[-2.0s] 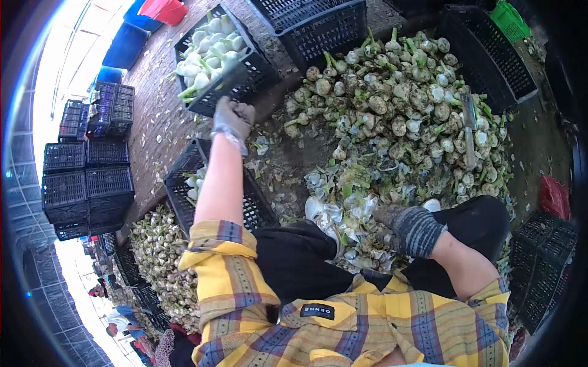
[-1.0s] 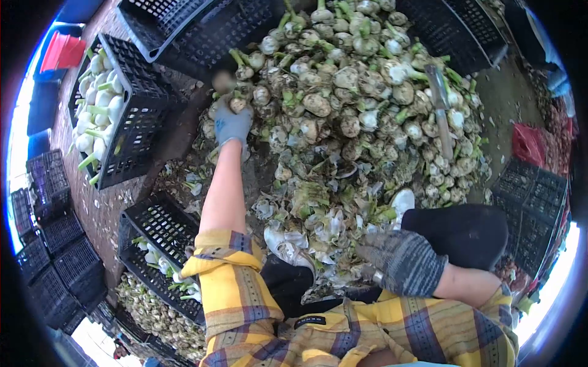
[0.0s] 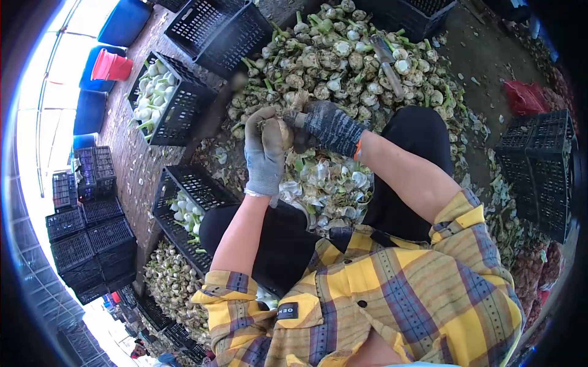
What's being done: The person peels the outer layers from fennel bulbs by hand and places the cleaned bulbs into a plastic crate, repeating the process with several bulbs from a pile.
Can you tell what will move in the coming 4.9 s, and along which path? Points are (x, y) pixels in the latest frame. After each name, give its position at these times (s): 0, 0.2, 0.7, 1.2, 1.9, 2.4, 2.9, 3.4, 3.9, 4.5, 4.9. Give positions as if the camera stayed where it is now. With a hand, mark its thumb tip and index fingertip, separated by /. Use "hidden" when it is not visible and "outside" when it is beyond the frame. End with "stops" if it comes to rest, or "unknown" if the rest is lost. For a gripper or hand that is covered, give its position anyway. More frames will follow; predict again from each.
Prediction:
large white bulb with green stalk: (281, 134) (281, 134) (276, 133) (283, 131) (277, 127) (283, 127) (279, 130) (239, 136) (268, 146) (278, 137) (270, 136)
small paring knife: (288, 116) (292, 122) (291, 125) hidden hidden hidden hidden hidden (281, 138) (294, 131) (285, 125)
left hand: (275, 123)/(269, 110) (271, 126)/(270, 115) (254, 118)/(269, 115) (266, 120)/(279, 120) (280, 123)/(267, 119) (272, 124)/(282, 120) (267, 124)/(278, 123) (220, 129)/(238, 125) (249, 127)/(268, 128) (263, 121)/(271, 121) (251, 123)/(266, 117)
right hand: (288, 116)/(285, 122) (290, 127)/(291, 127) (289, 123)/(292, 119) (294, 118)/(295, 115) (297, 113)/(300, 111) (297, 112)/(293, 116) (291, 117)/(288, 110) (316, 88)/(306, 92) (278, 142)/(285, 142) (294, 127)/(295, 121) (280, 130)/(280, 131)

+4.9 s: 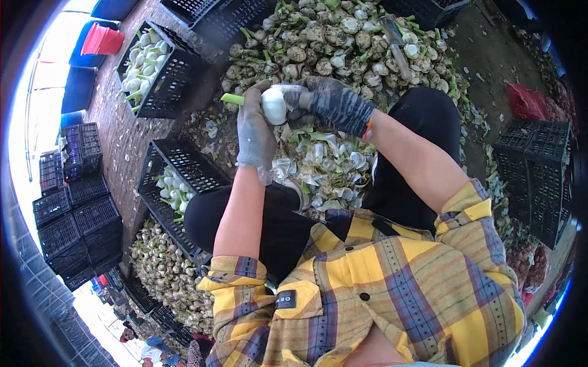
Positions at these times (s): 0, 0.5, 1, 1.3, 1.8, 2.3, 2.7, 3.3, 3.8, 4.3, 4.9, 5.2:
large white bulb with green stalk: (273, 105) (274, 100) (278, 104) (268, 103) (267, 107) (265, 106) (224, 111) hidden hidden hidden hidden hidden
small white bulb with green stalk: hidden hidden hidden hidden hidden hidden hidden hidden hidden (250, 83) (275, 85) (284, 99)
small paring knife: (291, 93) (307, 81) (296, 92) (314, 73) (287, 112) (293, 162) (307, 158) (309, 153) (307, 136) (298, 107) (298, 96) (298, 90)
left hand: (252, 88)/(269, 83) (258, 89)/(272, 82) (267, 88)/(275, 89) (251, 91)/(255, 86) (253, 93)/(264, 88) (246, 95)/(262, 91) (209, 104)/(222, 101) (208, 87)/(208, 90) (228, 101)/(223, 97) (244, 84)/(241, 81) (283, 88)/(277, 75) (270, 93)/(275, 84)
right hand: (287, 97)/(284, 99) (300, 79)/(294, 77) (293, 94)/(300, 94) (315, 67)/(317, 64) (283, 112)/(274, 87) (298, 170)/(288, 159) (313, 161)/(305, 147) (309, 152)/(304, 139) (310, 135)/(305, 120) (303, 116)/(308, 102) (293, 105)/(298, 97) (294, 89)/(295, 97)

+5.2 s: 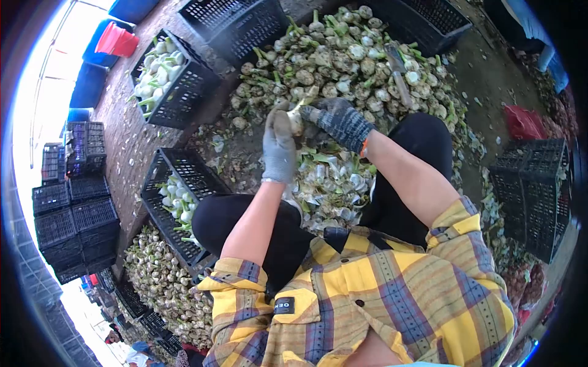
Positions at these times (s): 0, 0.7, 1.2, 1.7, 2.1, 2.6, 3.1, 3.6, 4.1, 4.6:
small white bulb with green stalk: (294, 120) (291, 117) (291, 120) (297, 116) (295, 117) (285, 117) (297, 120) (272, 117) (287, 128) (286, 127)
small paring knife: (307, 113) (305, 117) (306, 117) (311, 112) (311, 111) (315, 103) (311, 113) (317, 101) (296, 121) (298, 125)
left hand: (281, 114)/(286, 106) (275, 110)/(284, 105) (275, 108)/(298, 110) (288, 107)/(295, 108) (293, 109)/(299, 109) (277, 112)/(282, 109) (286, 116)/(290, 108) (259, 109)/(269, 104) (271, 108)/(293, 112) (272, 111)/(289, 111)
right hand: (304, 112)/(303, 119) (302, 115)/(301, 115) (303, 116)/(304, 111) (308, 109)/(309, 108) (311, 107)/(307, 105) (316, 103)/(318, 102) (310, 113)/(307, 112) (323, 94)/(317, 97) (292, 119)/(285, 125) (296, 127)/(294, 127)

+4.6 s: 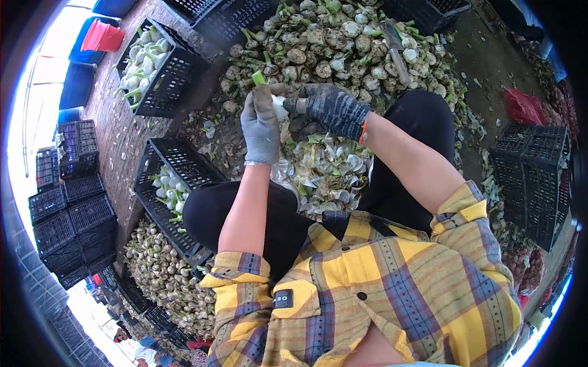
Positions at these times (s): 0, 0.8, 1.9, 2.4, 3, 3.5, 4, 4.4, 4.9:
small paring knife: (290, 105) (306, 89) (303, 95) (289, 102) (289, 91) (291, 110) (290, 115) (284, 107) (290, 108)
left hand: (260, 90)/(279, 90) (252, 84)/(268, 82) (254, 85)/(263, 86) (253, 87)/(267, 85) (248, 86)/(267, 79) (245, 87)/(266, 81) (242, 90)/(263, 85) (243, 86)/(262, 80) (238, 90)/(257, 88)
right hand: (288, 106)/(285, 106) (302, 89)/(298, 86) (294, 92)/(295, 102) (284, 104)/(282, 104) (284, 102)/(275, 98) (288, 112)/(284, 109) (292, 115)/(279, 105) (280, 105)/(275, 88) (288, 109)/(289, 113)

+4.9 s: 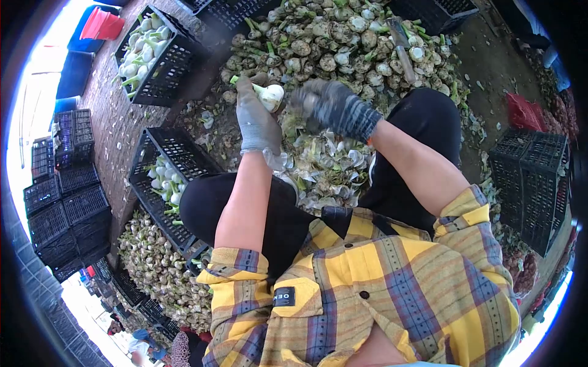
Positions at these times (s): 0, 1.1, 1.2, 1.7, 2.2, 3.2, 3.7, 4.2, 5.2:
small white bulb with green stalk: (271, 96) (272, 98) (271, 99) (270, 99) (231, 110) hidden hidden hidden hidden
round white bulb with green stalk: (229, 96) (229, 96) (229, 96) (229, 96) (225, 94) (217, 89) (227, 88) (221, 107) (271, 130)
small paring knife: (297, 99) (286, 89) (283, 95) (297, 110) (314, 105) (340, 78) (325, 89) (321, 106) (280, 117)
left hand: (242, 77)/(262, 77) (251, 83)/(267, 81) (253, 84)/(269, 81) (249, 82)/(264, 80) (215, 99)/(221, 99) (222, 91)/(211, 93) (235, 95)/(222, 88) (221, 105)/(213, 104) (256, 119)/(253, 94)
right hand: (295, 100)/(295, 104) (283, 90)/(286, 99) (278, 97)/(283, 100) (292, 100)/(294, 89) (333, 85)/(323, 89) (364, 54)/(347, 61) (334, 74)/(334, 85) (339, 84)/(328, 105) (274, 117)/(275, 121)

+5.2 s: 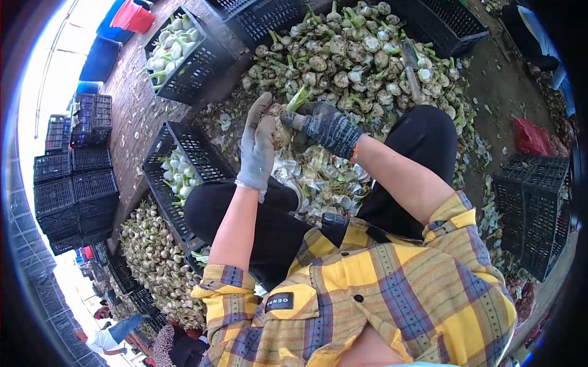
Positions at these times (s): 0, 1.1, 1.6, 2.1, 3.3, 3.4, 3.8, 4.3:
small paring knife: (289, 118) (303, 114) (304, 113) (303, 116) (297, 129) (298, 128) (310, 113) (298, 126)
left hand: (268, 118)/(268, 97) (272, 111)/(287, 111) (276, 109)/(279, 105) (278, 110)/(283, 106) (265, 108)/(282, 110) (269, 108)/(278, 107) (249, 108)/(256, 100) (270, 108)/(281, 102)
right hand: (284, 117)/(285, 122) (300, 113)/(298, 110) (303, 109)/(298, 111) (300, 115)/(295, 113) (294, 130)/(295, 120) (294, 128)/(296, 116) (308, 119)/(307, 119) (295, 124)/(293, 131)

